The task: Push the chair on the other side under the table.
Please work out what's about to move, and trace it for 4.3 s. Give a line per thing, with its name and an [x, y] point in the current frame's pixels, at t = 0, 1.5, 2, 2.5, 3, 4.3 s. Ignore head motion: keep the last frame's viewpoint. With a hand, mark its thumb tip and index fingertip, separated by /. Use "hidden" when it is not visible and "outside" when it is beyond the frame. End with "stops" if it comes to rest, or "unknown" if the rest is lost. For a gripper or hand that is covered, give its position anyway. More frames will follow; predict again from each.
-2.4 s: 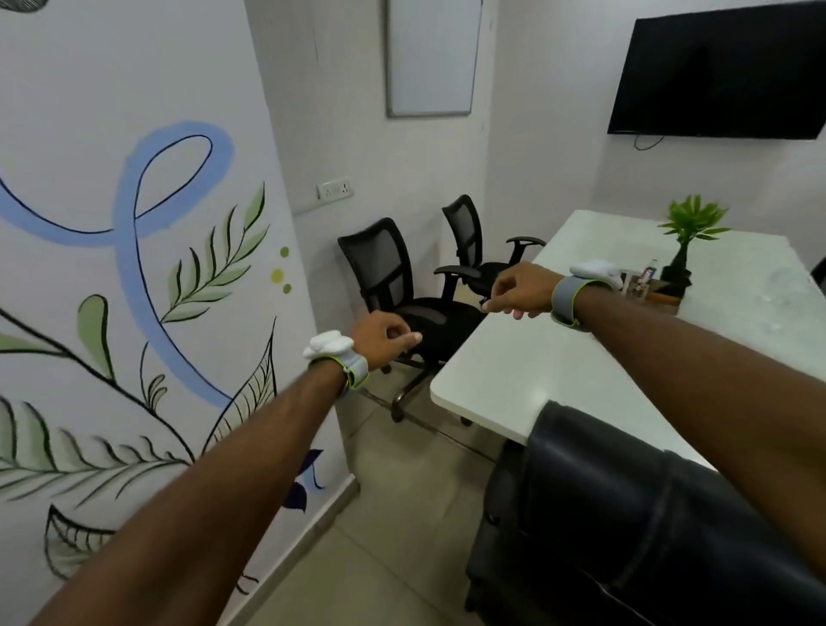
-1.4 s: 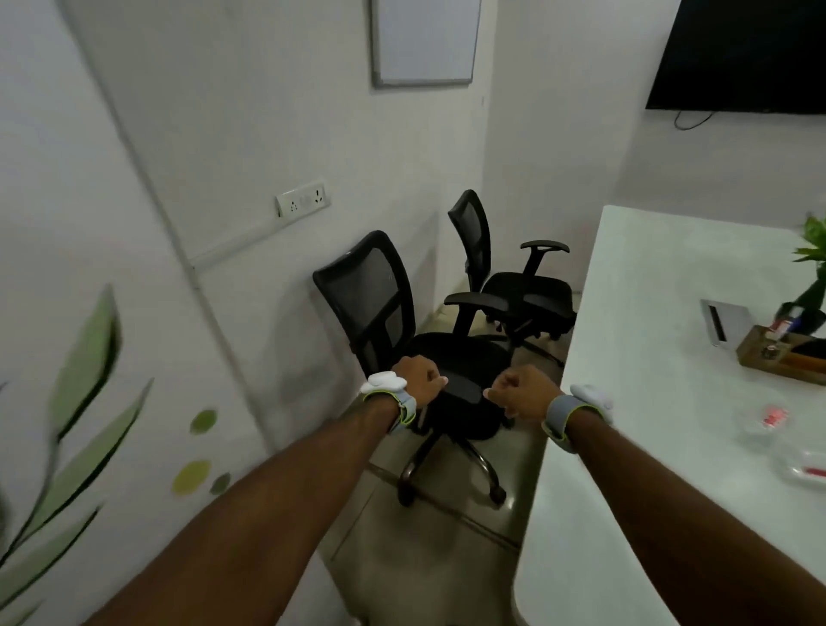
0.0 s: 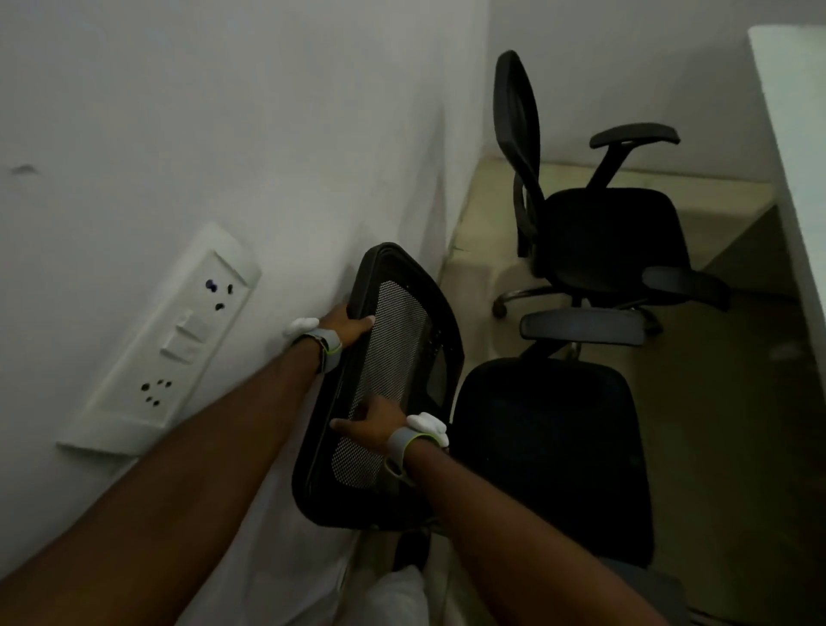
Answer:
black mesh office chair: [471, 432] [686, 527] [669, 561] [642, 566] [657, 564] [747, 390]
left hand: [376, 318]/[360, 312] [634, 472]/[654, 447] [546, 531]/[570, 528] [540, 582]/[558, 574] [558, 567]/[577, 556] [678, 337]/[697, 342]
right hand: [331, 420]/[356, 432] [570, 563]/[599, 540] outside outside outside [693, 422]/[707, 419]

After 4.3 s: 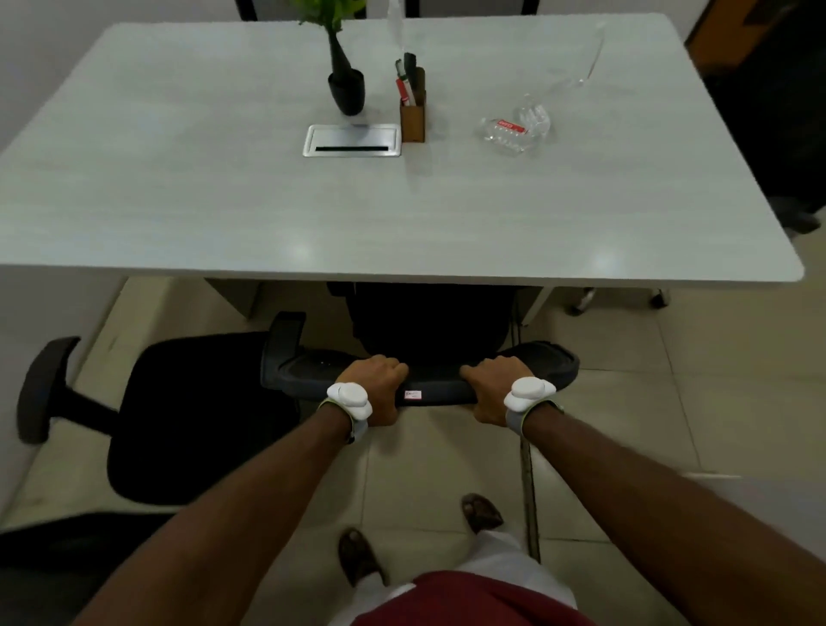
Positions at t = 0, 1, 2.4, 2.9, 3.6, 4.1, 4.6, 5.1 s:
black mesh office chair: [426, 342] [470, 323] [464, 324] [493, 313] stops
black mesh office chair: [181, 432] [181, 432] [181, 432] [181, 432] [198, 449] [208, 436] [235, 401] [278, 352]
left hand: [394, 398]/[395, 381] [413, 311]/[415, 300] [388, 318]/[400, 309] [83, 412]/[89, 372] outside outside [34, 542]/[55, 512] [106, 436]/[126, 419]
right hand: [480, 396]/[470, 382] [491, 316]/[487, 301] [479, 331]/[479, 323] [162, 408]/[161, 373] outside [68, 616]/[59, 591] [121, 511]/[116, 492] [190, 422]/[183, 409]

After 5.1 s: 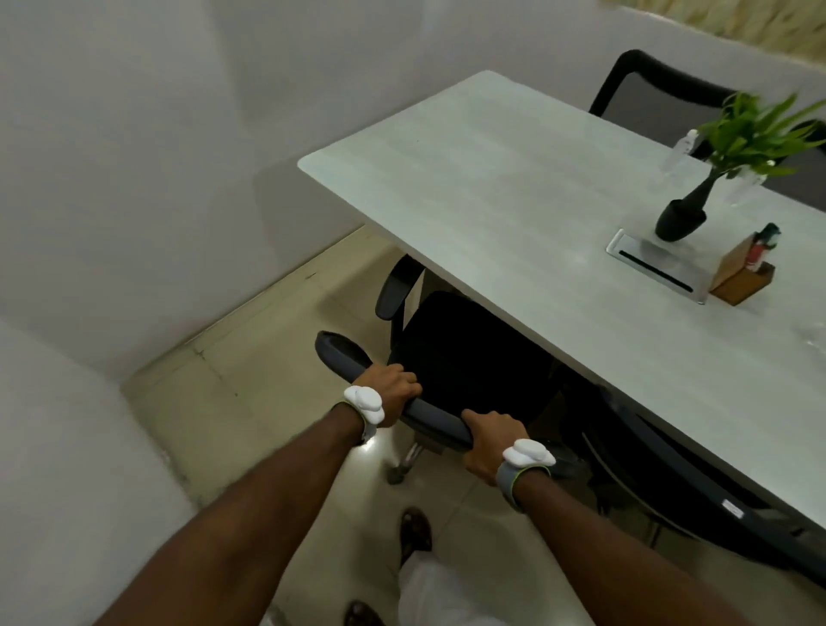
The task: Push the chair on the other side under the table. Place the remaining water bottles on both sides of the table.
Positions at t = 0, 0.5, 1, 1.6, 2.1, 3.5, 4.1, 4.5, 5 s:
black mesh office chair: [452, 381] [475, 364] [480, 349] [468, 326] [485, 330] hidden hidden hidden [498, 339]
clear water bottle with red label: outside outside outside outside outside outside outside outside [796, 336]
left hand: [399, 400]/[412, 395] [431, 352]/[440, 350] [446, 328]/[457, 325] [430, 321]/[451, 298] [475, 294]/[478, 289] outside outside outside [805, 344]/[806, 311]
right hand: [471, 442]/[466, 424] [491, 392]/[491, 372] [504, 366]/[505, 349] [493, 340]/[495, 327] [530, 325]/[541, 333] outside outside outside outside

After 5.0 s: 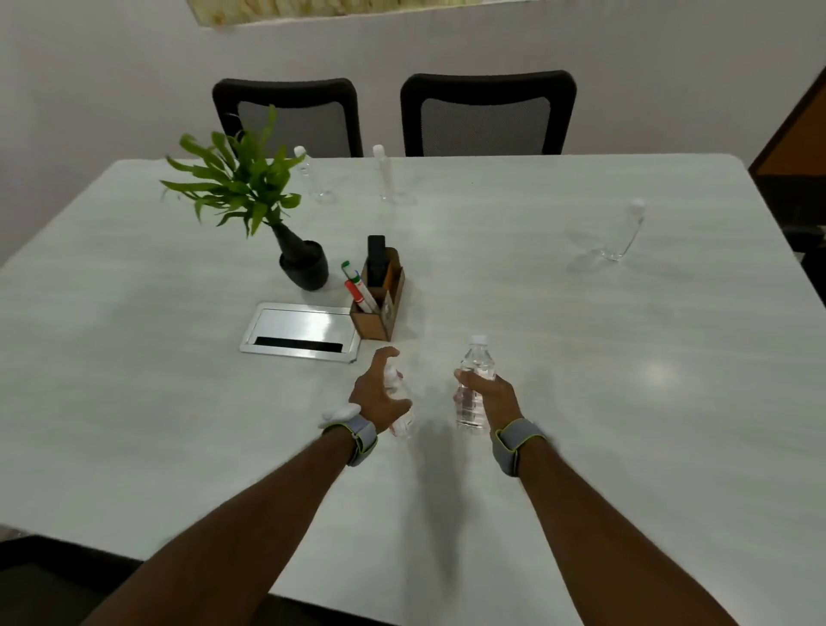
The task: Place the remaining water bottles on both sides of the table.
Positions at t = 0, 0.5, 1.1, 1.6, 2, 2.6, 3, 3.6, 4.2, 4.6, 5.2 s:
clear water bottle with red label: [396, 398] [254, 420] [209, 428] [204, 431] [193, 434] [190, 433] [200, 432] stops
clear water bottle with red label: [475, 383] [353, 473] [328, 449] [331, 452] [329, 451] [333, 453] [342, 461] stops
left hand: [405, 404]/[395, 359] [263, 417]/[254, 386] [214, 426]/[204, 403] [192, 443]/[200, 412] [167, 452]/[191, 424] [163, 442]/[188, 415] [217, 421]/[225, 378] [453, 521]/[457, 492] outside outside outside
right hand: [445, 384]/[455, 380] [354, 455]/[338, 438] [314, 440]/[320, 415] [309, 470]/[328, 431] [320, 461]/[327, 447] [317, 461]/[334, 437] [308, 466]/[350, 409] outside outside outside outside

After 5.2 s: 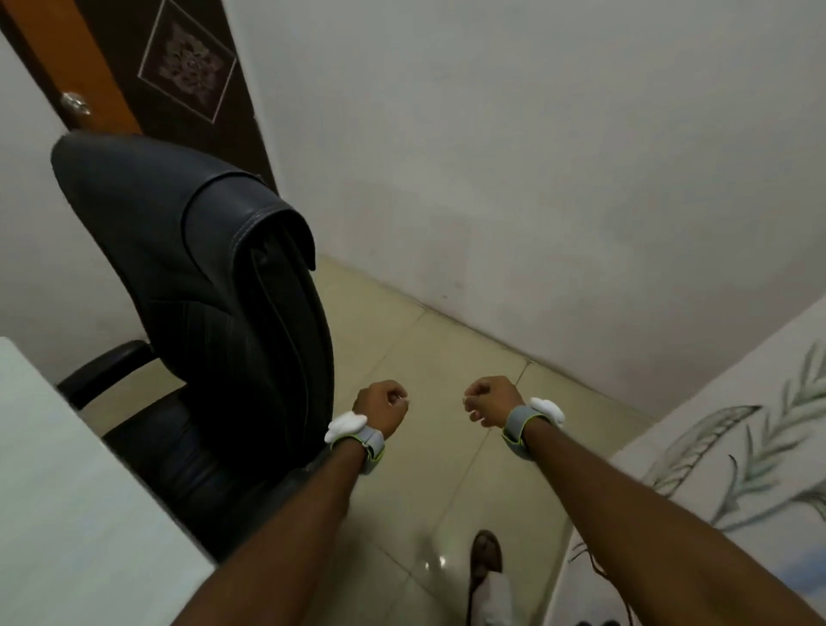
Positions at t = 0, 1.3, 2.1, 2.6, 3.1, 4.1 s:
left hand: [404, 397]/[407, 397] [301, 162]/[303, 162] [108, 166]/[110, 167] outside outside outside
right hand: [469, 399]/[469, 401] [325, 149]/[323, 148] [127, 149]/[124, 145] outside outside outside

